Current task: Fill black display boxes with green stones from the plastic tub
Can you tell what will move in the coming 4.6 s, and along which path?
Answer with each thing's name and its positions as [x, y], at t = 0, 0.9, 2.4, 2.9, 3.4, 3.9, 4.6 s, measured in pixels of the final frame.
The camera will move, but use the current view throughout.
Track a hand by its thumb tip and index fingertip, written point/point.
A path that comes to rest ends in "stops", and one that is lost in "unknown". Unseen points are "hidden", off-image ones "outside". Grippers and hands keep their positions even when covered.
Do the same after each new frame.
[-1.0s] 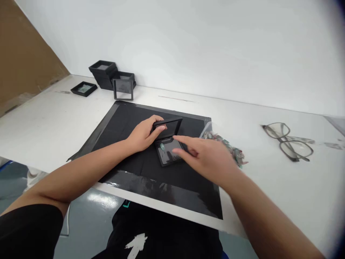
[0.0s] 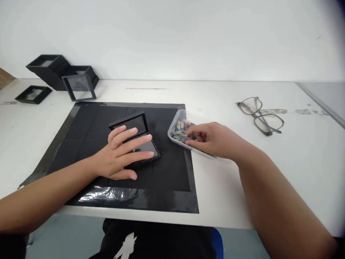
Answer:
left hand: [137, 179]/[153, 156] [136, 167]/[147, 155] [128, 168]/[137, 161] [125, 170]/[139, 159] [133, 164]/[121, 164] [133, 166]/[123, 165] [133, 164]/[131, 164]
right hand: [187, 142]/[188, 141] [201, 137]/[197, 136] [204, 127]/[207, 135] [210, 127]/[207, 129] [206, 135]/[202, 134] [203, 143]/[204, 143] [207, 142]/[207, 144]

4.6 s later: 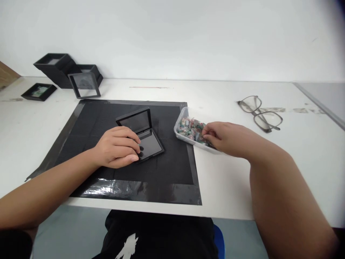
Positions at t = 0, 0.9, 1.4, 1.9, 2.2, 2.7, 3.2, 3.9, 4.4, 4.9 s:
green oval stone: hidden hidden hidden hidden [203, 131] [225, 120] [206, 155] [152, 185] [155, 179] [151, 176]
left hand: [139, 157]/[136, 157] [137, 156]/[137, 156] [135, 156]/[135, 156] [135, 156]/[135, 156] [135, 157]/[135, 157] [135, 160]/[134, 159] [136, 159]/[133, 158] [145, 174]/[148, 178] [147, 191]/[148, 189] [148, 180]/[150, 174]
right hand: [209, 138]/[209, 140] [204, 139]/[202, 139] [201, 140]/[200, 141] [203, 136]/[204, 137] [204, 133]/[206, 135] [227, 119]/[223, 130] [204, 159]/[198, 162] [153, 192]/[154, 194] [153, 188]/[146, 190] [153, 181]/[140, 186]

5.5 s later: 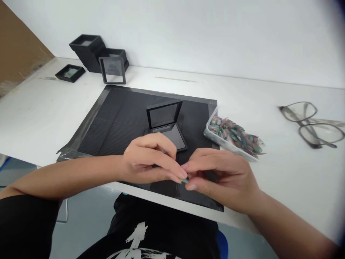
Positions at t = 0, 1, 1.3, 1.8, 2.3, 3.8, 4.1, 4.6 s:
green oval stone: [185, 180] [181, 169] [173, 138] [169, 133] [165, 133] hidden hidden hidden
left hand: [182, 180]/[183, 174] [170, 163]/[170, 162] [139, 129]/[141, 136] [163, 149]/[146, 146] [164, 136]/[149, 139] [167, 146]/[153, 142] [165, 145]/[153, 142] [160, 140]/[160, 134]
right hand: [184, 183]/[181, 175] [182, 175]/[180, 166] [174, 140]/[170, 135] [169, 135]/[168, 131] [166, 136]/[165, 130] [175, 144]/[163, 133] stops

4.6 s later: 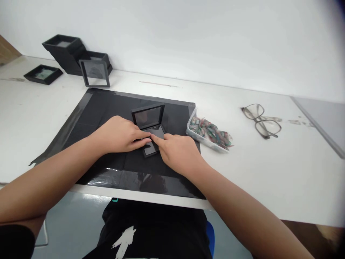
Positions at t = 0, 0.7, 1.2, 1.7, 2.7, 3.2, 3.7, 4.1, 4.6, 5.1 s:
left hand: [147, 141]/[147, 136] [149, 136]/[147, 134] [149, 141]/[148, 141] [155, 147]/[143, 136] [141, 137]/[145, 137] [140, 134]/[143, 133] [142, 134]/[146, 135] [145, 139]/[147, 135] [145, 136]/[147, 138] [148, 140]/[146, 137]
right hand: [162, 145]/[151, 134] [157, 139]/[154, 135] [157, 135]/[155, 135] [162, 132]/[159, 132] [155, 137]/[151, 134] [154, 135]/[153, 131] [154, 135]/[152, 131] [155, 136]/[151, 133] [156, 137]/[150, 134] [157, 138]/[150, 136]

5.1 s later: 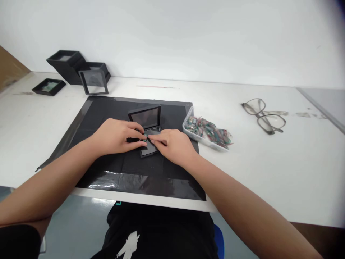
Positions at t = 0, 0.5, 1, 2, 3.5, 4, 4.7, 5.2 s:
green oval stone: [145, 137] [145, 136] [145, 136] [141, 131] [144, 133] stops
left hand: [145, 143]/[143, 139] [146, 149]/[145, 142] [145, 149]/[146, 143] [144, 143]/[144, 133] [143, 139]/[144, 136] [160, 155]/[158, 152] [176, 174]/[175, 172] [173, 173]/[172, 172]
right hand: [154, 140]/[147, 138] [154, 146]/[150, 140] [154, 153]/[153, 140] [154, 147]/[157, 130] [153, 149]/[156, 132] [190, 133]/[186, 119] [210, 134]/[207, 132] [218, 122]/[213, 122]

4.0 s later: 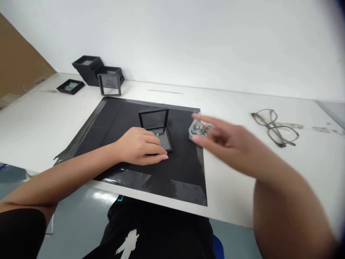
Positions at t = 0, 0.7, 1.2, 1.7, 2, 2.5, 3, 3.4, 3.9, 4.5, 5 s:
green oval stone: hidden hidden hidden hidden hidden [216, 133] [224, 122] [185, 154] [177, 158] [167, 161] [165, 160]
left hand: [166, 155]/[164, 153] [179, 175]/[178, 173] [177, 174]/[176, 173] [177, 172]/[175, 172] [175, 167]/[174, 166] [175, 171]/[174, 169] [174, 174]/[170, 169] [178, 163]/[182, 150] [170, 158]/[176, 159] [163, 159]/[164, 160] [162, 157]/[164, 159]
right hand: [196, 137]/[193, 123] [216, 140]/[213, 138] [225, 129]/[220, 129] [231, 130]/[221, 127] [214, 144]/[214, 143] [219, 136]/[215, 136] [224, 124]/[218, 122] [190, 151]/[182, 152] [184, 158]/[171, 159] [215, 127]/[215, 113] [211, 129]/[211, 122]

